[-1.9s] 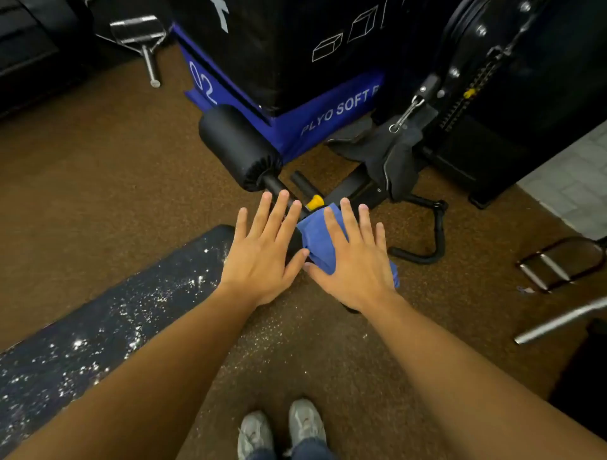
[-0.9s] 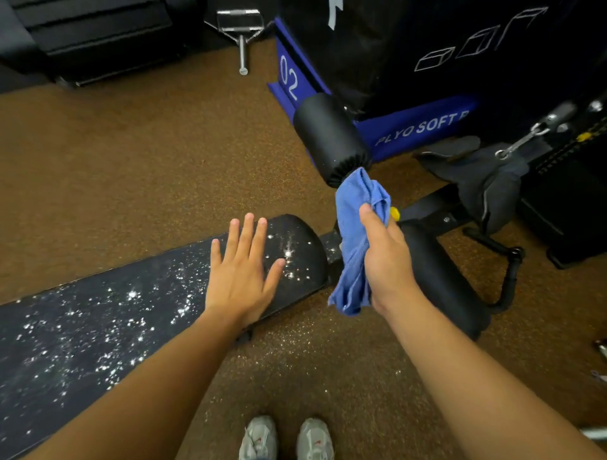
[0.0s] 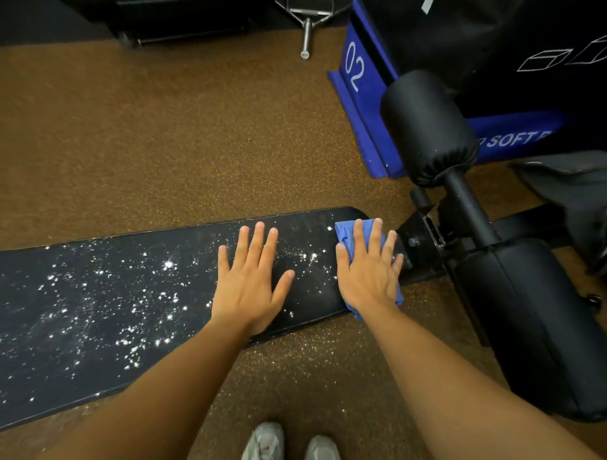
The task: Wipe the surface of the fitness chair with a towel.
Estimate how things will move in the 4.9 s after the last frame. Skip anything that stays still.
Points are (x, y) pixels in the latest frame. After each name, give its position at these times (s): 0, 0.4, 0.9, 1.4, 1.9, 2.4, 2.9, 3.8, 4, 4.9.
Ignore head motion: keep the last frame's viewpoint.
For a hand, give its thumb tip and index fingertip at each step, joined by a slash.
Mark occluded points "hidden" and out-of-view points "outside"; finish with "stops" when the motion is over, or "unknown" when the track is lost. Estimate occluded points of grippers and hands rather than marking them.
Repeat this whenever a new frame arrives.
blue towel: (368, 266) (368, 261) (358, 249) (364, 261) (348, 266) (351, 241) (356, 244) (340, 256) (348, 288) (361, 266)
left hand: (289, 268)/(269, 227) (297, 273)/(272, 236) (294, 272)/(265, 238) stops
right hand: (341, 246)/(363, 221) (343, 243)/(358, 216) (329, 230)/(344, 204) (340, 249)/(353, 220) (319, 262)/(328, 232) (322, 227)/(340, 200) (329, 227)/(346, 201) (311, 244)/(328, 213) (322, 289)/(336, 257) (335, 252)/(352, 222)

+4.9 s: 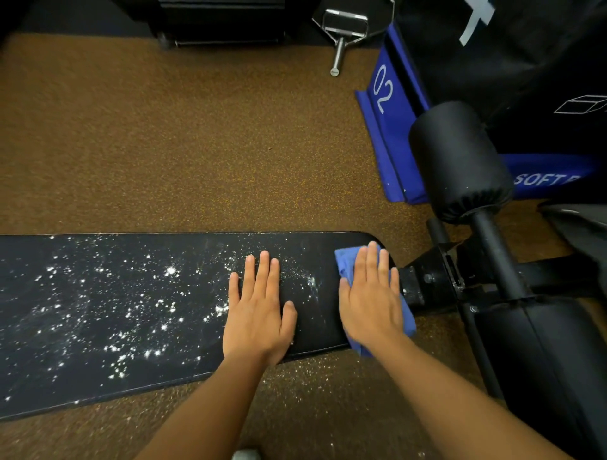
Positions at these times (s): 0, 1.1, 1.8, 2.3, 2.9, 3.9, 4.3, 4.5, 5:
blue towel: (373, 298) (334, 303) (360, 319) (330, 298) (328, 292) (331, 277) (347, 297) (325, 278) (335, 323)
right hand: (346, 279)/(367, 250) (305, 301)/(321, 265) (333, 322)/(343, 284) (300, 297)/(312, 260) (299, 284)/(314, 249) (302, 257)/(324, 225) (319, 282)/(337, 251) (296, 260)/(317, 227) (312, 312)/(318, 264)

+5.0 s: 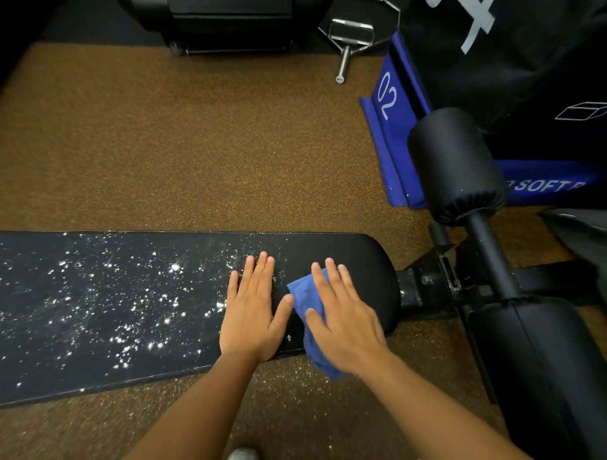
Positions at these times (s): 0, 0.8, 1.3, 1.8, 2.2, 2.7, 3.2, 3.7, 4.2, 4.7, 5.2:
blue towel: (331, 320) (295, 295) (292, 289) (263, 291) (267, 281) (275, 314) (242, 308) (235, 276) (264, 294) (277, 316) (257, 303)
left hand: (288, 292)/(269, 257) (284, 284)/(264, 250) (316, 285)/(305, 251) (285, 289)/(275, 251) (291, 281)/(290, 240) (300, 318)/(294, 280) (267, 307)/(257, 265) (255, 272)/(247, 235) (289, 295)/(286, 249) (302, 325)/(300, 284) (281, 305)/(272, 259)
right hand: (308, 308)/(316, 263) (290, 265)/(301, 235) (322, 266)/(326, 240) (313, 265)/(321, 236) (304, 274)/(309, 241) (306, 271)/(308, 241) (307, 271)/(310, 241) stops

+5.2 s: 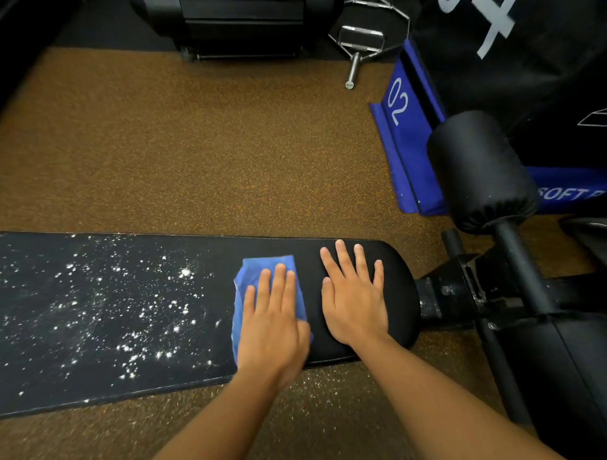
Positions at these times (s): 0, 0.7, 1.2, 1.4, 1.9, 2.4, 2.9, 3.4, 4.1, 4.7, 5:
blue towel: (271, 311) (272, 319) (247, 324) (278, 330) (248, 348) (237, 331) (225, 297) (244, 287) (242, 287) (229, 280) (240, 310)
left hand: (297, 314)/(288, 265) (295, 326)/(288, 283) (268, 325)/(259, 282) (302, 334)/(293, 295) (275, 354)/(264, 313) (263, 326)/(251, 287) (249, 287)/(240, 250) (273, 273)/(266, 239) (264, 274)/(256, 241) (256, 271)/(248, 238) (271, 313)/(266, 277)

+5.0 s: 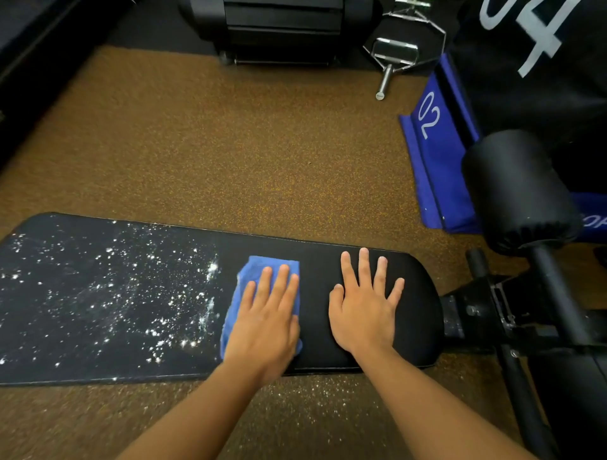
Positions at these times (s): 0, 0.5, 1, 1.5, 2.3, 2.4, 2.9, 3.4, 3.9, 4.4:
blue towel: (263, 309) (250, 296) (241, 300) (245, 296) (239, 290) (223, 284) (226, 285) (240, 296) (238, 302) (233, 301)
left hand: (292, 315)/(290, 279) (279, 293)/(276, 259) (228, 278)/(220, 237) (147, 281)/(150, 246) (135, 282)/(145, 248) (134, 282)/(144, 248) (135, 284)/(146, 250) (131, 287)/(145, 250) stops
right hand: (340, 285)/(349, 252) (339, 285)/(349, 252) (267, 273)/(287, 236) (220, 278)/(247, 245) (223, 270)/(244, 241) (206, 267)/(229, 237) (209, 268)/(231, 238) (223, 282)/(248, 253) (220, 291)/(237, 258) (214, 292)/(233, 261)

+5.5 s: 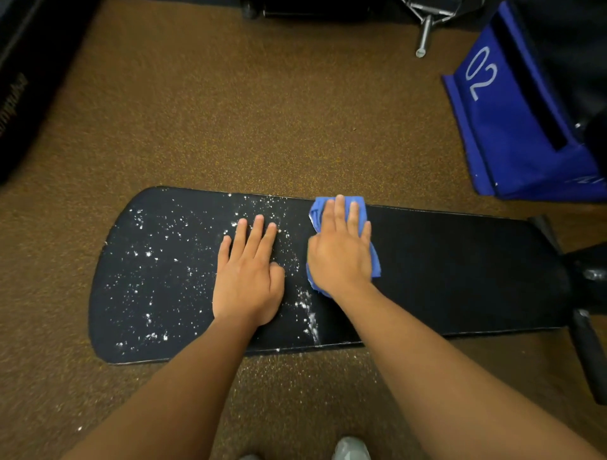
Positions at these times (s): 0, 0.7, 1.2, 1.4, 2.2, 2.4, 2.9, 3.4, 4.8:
blue towel: (342, 246) (341, 320) (342, 307) (317, 286) (328, 242) (312, 269) (339, 275) (340, 272) (300, 273)
left hand: (273, 261)/(271, 223) (269, 263)/(268, 222) (270, 260)/(267, 221) (270, 261)/(266, 221) (268, 262)/(260, 219) (267, 261)/(259, 219) (269, 258)/(260, 219) (272, 255)/(260, 219) (285, 257)/(265, 221)
right hand: (320, 233)/(334, 199) (320, 326)/(322, 286) (322, 304)/(327, 268) (295, 280)/(305, 243) (306, 230)/(315, 195) (292, 270)/(292, 236) (319, 267)/(323, 239) (322, 262)/(328, 235) (331, 245)/(331, 209)

